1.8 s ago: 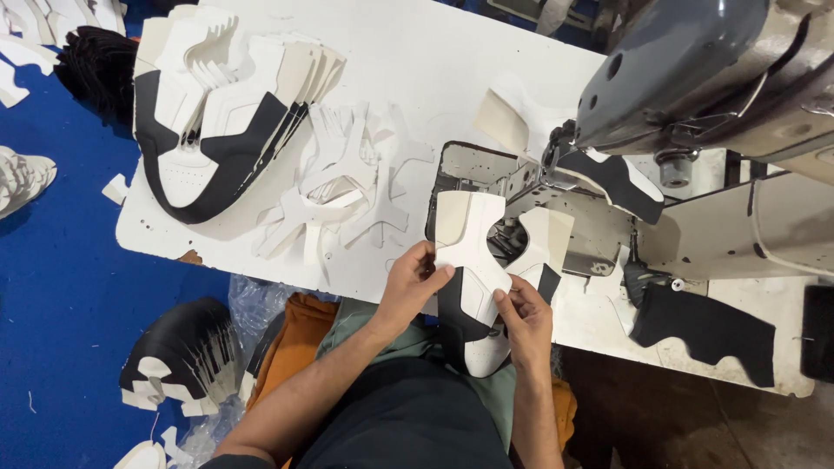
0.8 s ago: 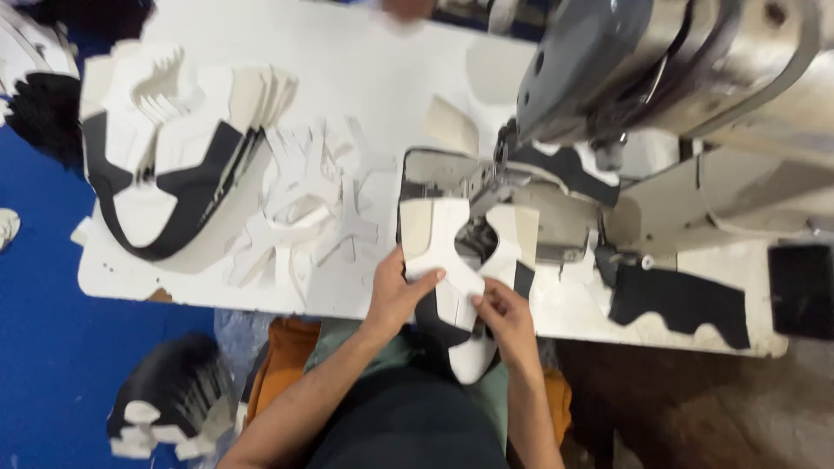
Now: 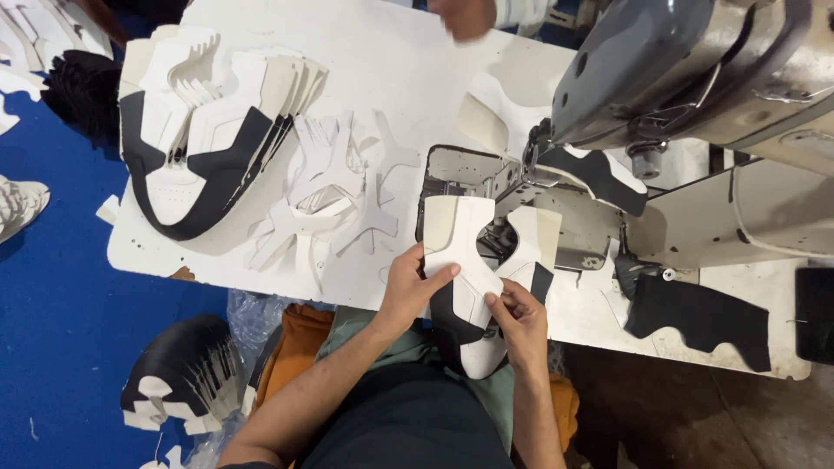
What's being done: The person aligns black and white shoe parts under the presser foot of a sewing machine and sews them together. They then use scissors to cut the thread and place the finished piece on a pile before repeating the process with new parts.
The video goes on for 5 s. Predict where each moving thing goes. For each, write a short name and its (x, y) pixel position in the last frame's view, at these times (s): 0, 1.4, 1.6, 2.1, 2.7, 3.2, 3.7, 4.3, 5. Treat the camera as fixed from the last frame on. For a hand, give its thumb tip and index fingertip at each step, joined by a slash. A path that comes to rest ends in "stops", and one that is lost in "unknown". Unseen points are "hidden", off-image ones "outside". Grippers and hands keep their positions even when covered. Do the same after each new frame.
black and white shoe upper with white Y-shaped overlay: (485, 281) (487, 294) stops

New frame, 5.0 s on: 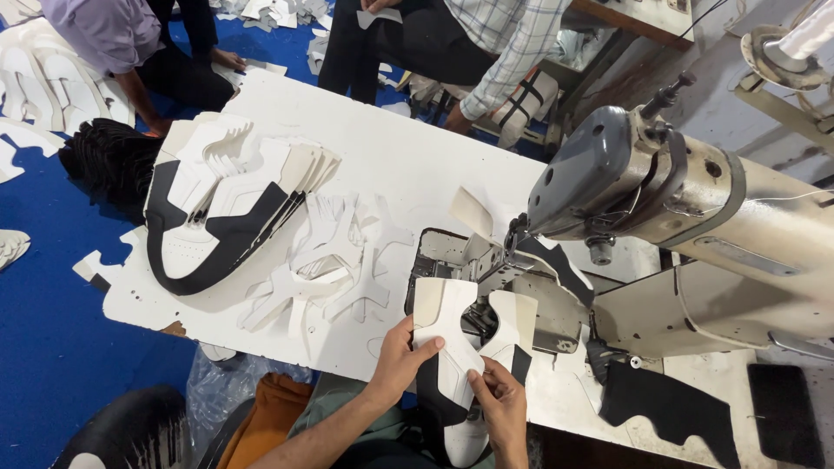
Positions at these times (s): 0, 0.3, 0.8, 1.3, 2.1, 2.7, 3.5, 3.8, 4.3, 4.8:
right hand: (471, 373)/(472, 359) (471, 372)/(473, 359) (472, 372)/(473, 358) (472, 373)/(473, 359) (473, 373)/(474, 358) (473, 364)/(474, 351) (519, 374)/(517, 345) (480, 382)/(481, 365) (479, 379)/(470, 375) (478, 380)/(473, 375)

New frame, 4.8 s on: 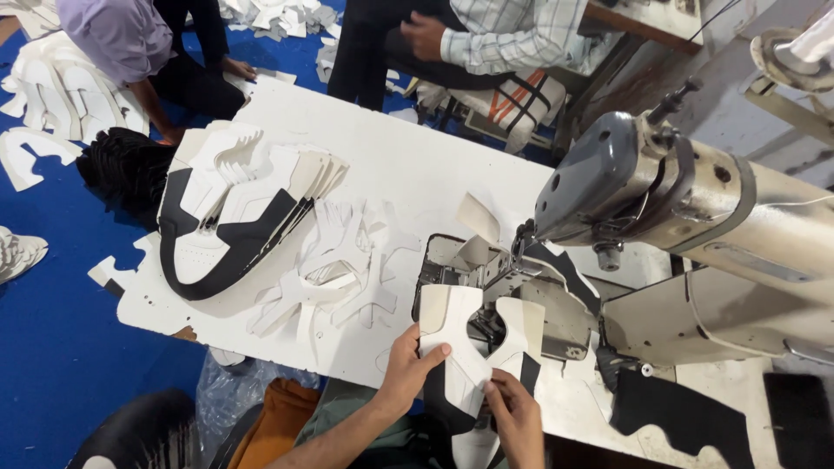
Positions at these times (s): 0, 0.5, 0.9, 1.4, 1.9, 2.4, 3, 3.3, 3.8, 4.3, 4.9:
black and white shoe upper with white Y-shaped overlay: (476, 374) (474, 369) (473, 367) (478, 373) (477, 376) (476, 374) (477, 369) (476, 367) (478, 352) (483, 359) (476, 363)
left hand: (448, 345)/(448, 328) (440, 342)/(440, 325) (446, 341)/(446, 324) (452, 347)/(453, 332) (450, 351)/(451, 333) (449, 348)/(449, 333) (451, 342)/(450, 327) (448, 346)/(447, 328) (444, 332)/(441, 312) (438, 337)/(438, 333) (451, 339)/(449, 323)
right hand: (487, 381)/(482, 376) outside/(566, 427) (499, 375)/(500, 353) (487, 378)/(480, 373) (484, 383)/(481, 375) (483, 380)/(479, 374) (483, 373)/(480, 366) (509, 378)/(487, 369) (501, 347)/(495, 329) (398, 342)/(374, 309) (481, 372)/(483, 357)

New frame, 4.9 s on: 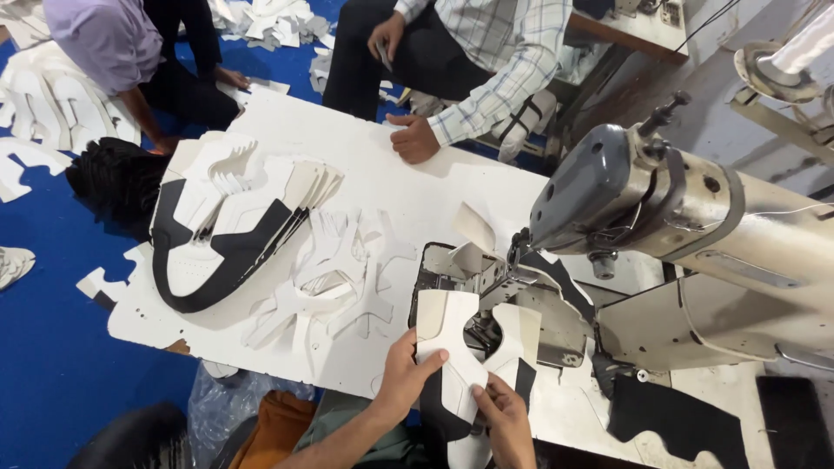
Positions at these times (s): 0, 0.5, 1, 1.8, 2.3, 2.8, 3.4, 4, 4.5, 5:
black and white shoe upper with white Y-shaped overlay: (472, 375) (476, 379) (480, 369) (480, 366) (473, 374) (472, 375) (476, 375) (484, 375) (506, 348) (506, 331)
left hand: (446, 351)/(444, 335) (452, 350)/(452, 333) (462, 354)/(458, 333) (462, 353)/(461, 339) (457, 355)/(459, 345) (454, 356)/(455, 347) (456, 342)/(456, 335) (464, 319)/(461, 319) (504, 276)/(505, 274) (504, 263)/(501, 262)
right hand: (477, 385)/(479, 370) (481, 378)/(472, 372) (487, 382)/(487, 392) (488, 378)/(484, 369) (508, 386)/(487, 377) (486, 384)/(477, 379) (483, 391)/(482, 378) (488, 396)/(486, 390) (523, 368)/(516, 365) (523, 349)/(521, 345)

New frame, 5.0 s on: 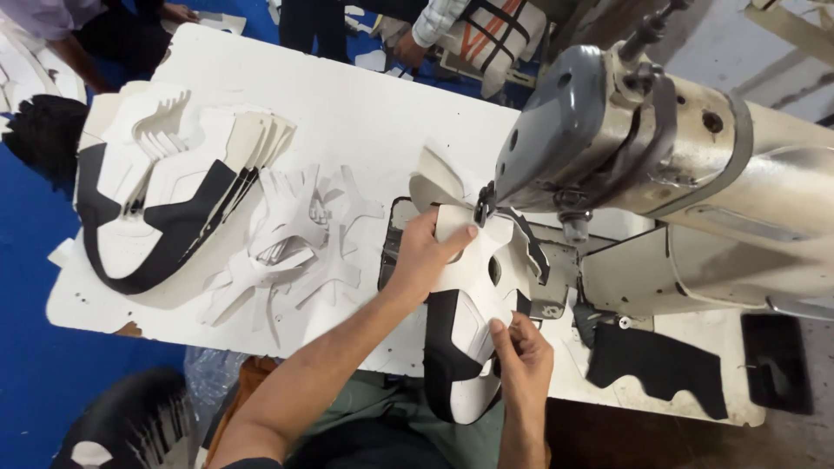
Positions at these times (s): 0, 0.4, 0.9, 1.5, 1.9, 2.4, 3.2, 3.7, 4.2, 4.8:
black and white shoe upper with white Y-shaped overlay: (476, 307) (480, 307) (483, 290) (459, 270) (455, 251) (454, 260) (455, 250) (484, 263) (479, 246) (475, 247)
left hand: (470, 234)/(469, 232) (463, 265)/(467, 247) (465, 239)/(468, 228) (471, 198)/(472, 187) (479, 251)/(460, 202) (472, 249)/(458, 217) (472, 219)/(458, 191) (453, 250)/(438, 224) (461, 260)/(446, 228) (458, 264)/(444, 228)
right hand: (496, 324)/(496, 318) (501, 316)/(496, 308) (506, 291)/(502, 288) (488, 272)/(484, 273) (484, 268)/(470, 285) (479, 265)/(464, 282) (490, 238)/(467, 262) (763, 294)/outside (738, 293)/(825, 287) (720, 307)/(796, 297)

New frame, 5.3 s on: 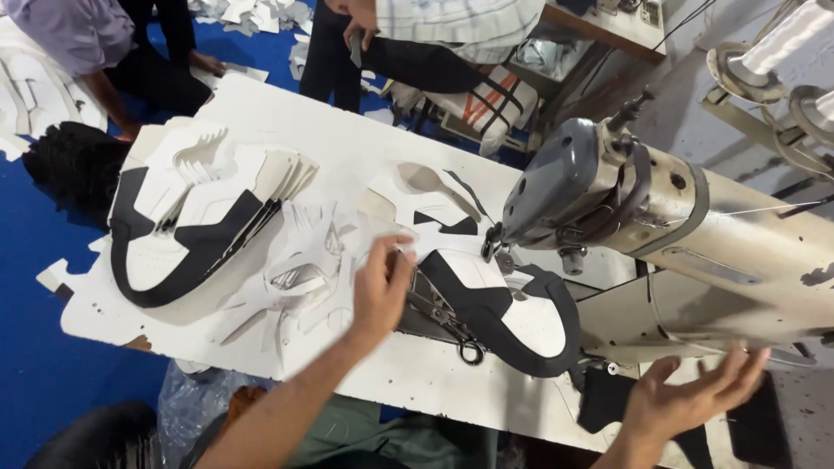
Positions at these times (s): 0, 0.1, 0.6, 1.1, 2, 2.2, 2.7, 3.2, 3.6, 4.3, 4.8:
black and white shoe upper with white Y-shaped overlay: (481, 281) (481, 281) (481, 281) (481, 281) (481, 281) (481, 281) (481, 281) (481, 281) (481, 281) (499, 290) (480, 272)
black and white stitched shoe upper: (443, 211) (443, 211) (412, 211) (285, 225) (257, 229) (294, 164) hidden hidden hidden hidden hidden
black-handled metal scissors: (451, 330) (451, 330) (453, 333) (434, 367) (365, 323) (407, 356) (477, 431) (500, 415) (517, 403) (467, 369) (475, 384)
left hand: (411, 254)/(411, 245) (408, 211)/(409, 207) (400, 218)/(393, 196) (345, 256)/(327, 245) (328, 251)/(307, 240) (353, 182)/(328, 167) (461, 376)/(462, 356) (522, 364)/(532, 369) (509, 418)/(525, 431) (458, 280)/(458, 268) (477, 314)/(465, 281)
right hand: (682, 363)/(741, 342) (618, 363)/(628, 351) (473, 354)/(482, 330) (441, 387)/(439, 384) (378, 339)/(392, 332) (405, 359)/(423, 359) outside unknown

